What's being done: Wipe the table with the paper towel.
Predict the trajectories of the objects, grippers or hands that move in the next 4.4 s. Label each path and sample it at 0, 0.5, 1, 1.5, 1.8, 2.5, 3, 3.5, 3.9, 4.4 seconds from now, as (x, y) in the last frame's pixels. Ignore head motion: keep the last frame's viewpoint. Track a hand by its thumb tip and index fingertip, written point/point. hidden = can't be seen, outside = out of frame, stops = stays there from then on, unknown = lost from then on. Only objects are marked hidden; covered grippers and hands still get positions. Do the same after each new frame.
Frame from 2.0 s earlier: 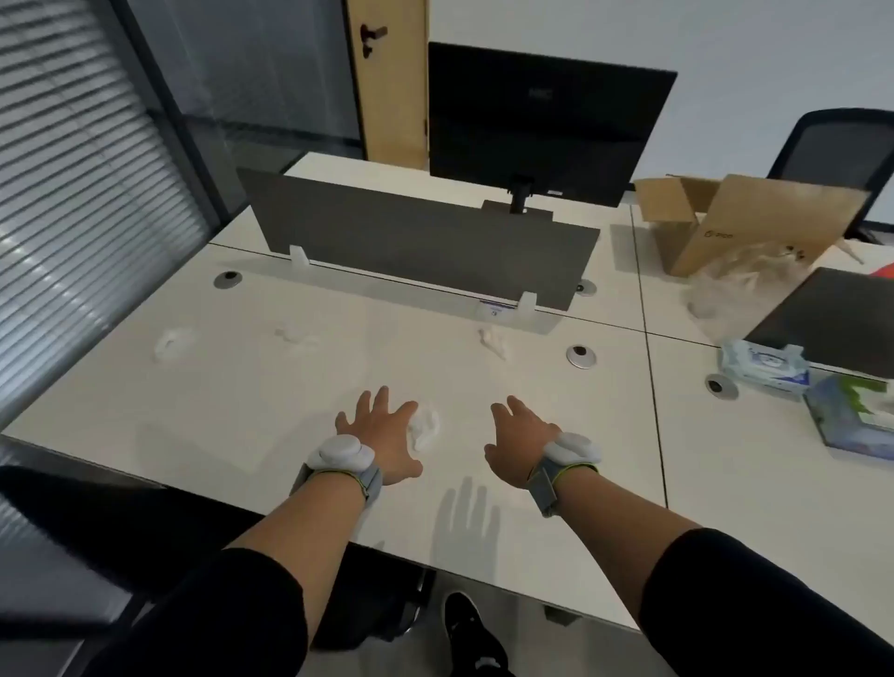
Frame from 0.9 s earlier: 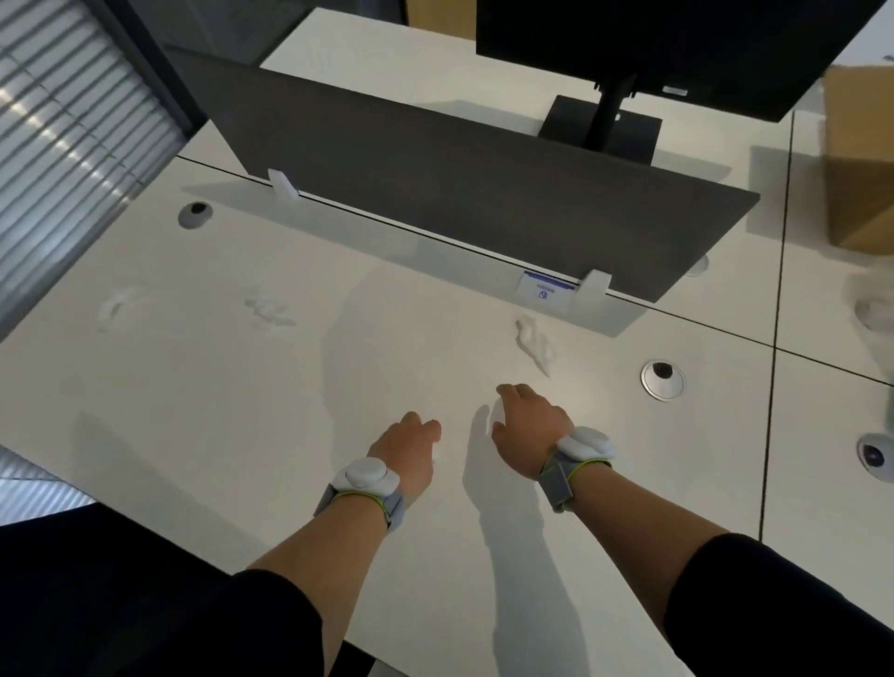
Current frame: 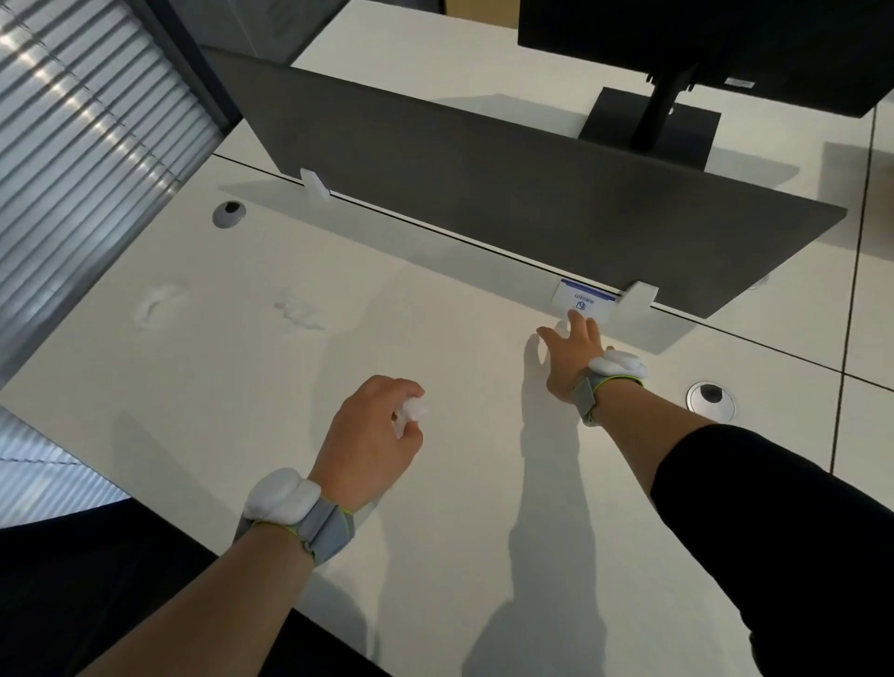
crumpled white paper towel: (411, 410) (376, 432) (281, 464) (57, 478) outside outside outside outside outside outside
twisted white paper towel: (563, 329) (514, 354) (461, 380) (312, 399) (238, 424) hidden hidden hidden hidden hidden
left hand: (413, 420)/(423, 394) (383, 441)/(391, 414) (284, 469)/(299, 445) (58, 482)/(80, 455) outside outside outside outside outside outside
right hand: (556, 379)/(538, 334) (563, 391)/(562, 375) (462, 385)/(468, 381) (306, 402)/(321, 406) (218, 433)/(247, 429) (142, 459)/(163, 460) (134, 434)/(131, 443) (118, 362)/(134, 365) (168, 319)/(179, 325) (195, 318)/(216, 321)

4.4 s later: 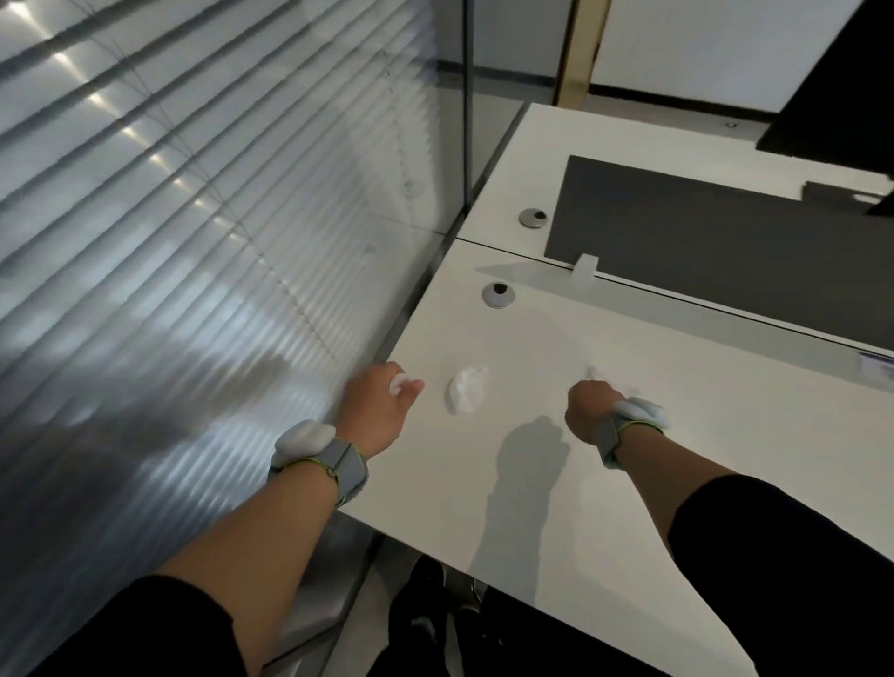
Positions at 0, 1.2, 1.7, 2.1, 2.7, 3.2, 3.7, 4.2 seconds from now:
crumpled white paper towel: (468, 389) (480, 390) (490, 372) (499, 349) (481, 357) (477, 360) (485, 363) (508, 343)
twisted white paper towel: (598, 377) (598, 377) (598, 377) (598, 377) (598, 377) (599, 380) (592, 382) (615, 371)
left hand: (420, 376)/(403, 397) (460, 401)/(475, 375) (486, 371)/(485, 365) (490, 350)/(494, 348) (475, 363)/(479, 355) (472, 365)/(476, 358) (481, 366)/(484, 359) (503, 349)/(506, 338)
right hand: (585, 405)/(581, 405) (597, 388)/(594, 388) (614, 372)/(613, 377) (626, 371)/(641, 373) (588, 351)/(636, 382) (592, 370)/(626, 382) (597, 374)/(589, 372) (625, 356)/(615, 359)

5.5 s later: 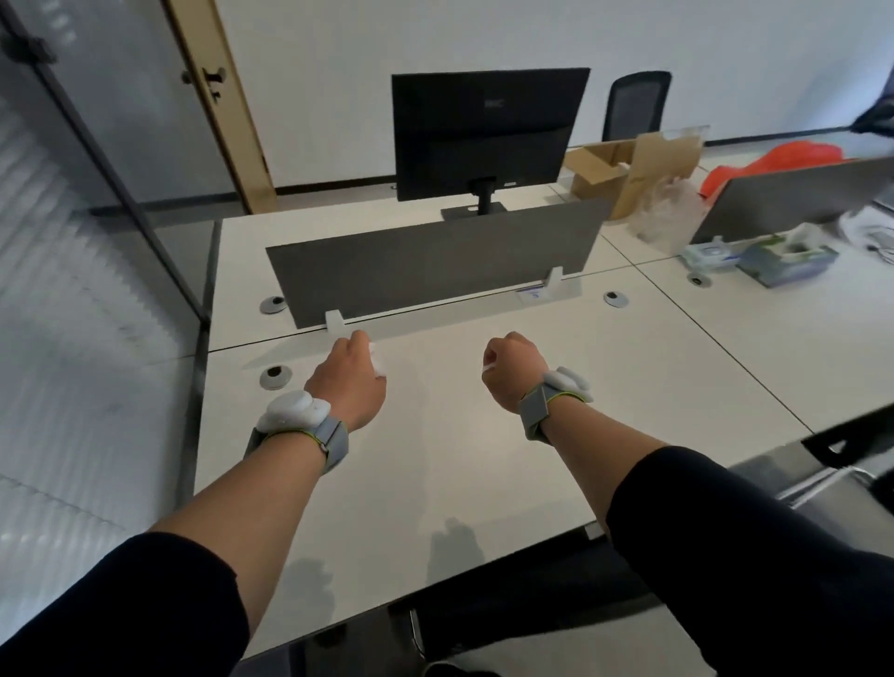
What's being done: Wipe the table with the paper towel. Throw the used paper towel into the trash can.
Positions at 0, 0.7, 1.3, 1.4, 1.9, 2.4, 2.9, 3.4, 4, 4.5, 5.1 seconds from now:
crumpled white paper towel: (377, 362) (613, 361) outside outside outside outside outside outside outside outside outside
twisted white paper towel: hidden (724, 406) outside outside outside outside outside outside outside outside outside
left hand: (374, 365)/(365, 352) (611, 359)/(601, 340) outside outside outside outside outside outside outside outside outside
right hand: (496, 363)/(489, 365) (738, 399)/(730, 401) outside outside outside outside outside outside outside outside outside

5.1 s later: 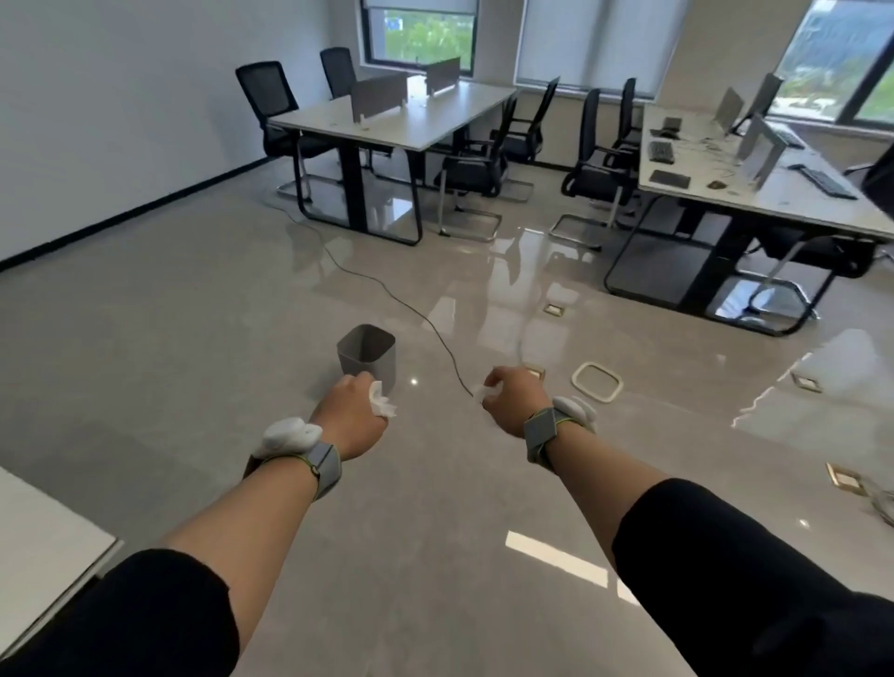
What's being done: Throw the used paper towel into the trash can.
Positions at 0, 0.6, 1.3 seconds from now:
crumpled white paper towel: (380, 401) (328, 270) (332, 221)
twisted white paper towel: (486, 394) (404, 268) (368, 227)
left hand: (382, 413)/(369, 402) (333, 275)/(322, 271) (334, 225)/(327, 220)
right hand: (485, 400)/(486, 390) (402, 270)/(403, 269) (371, 226)/(371, 227)

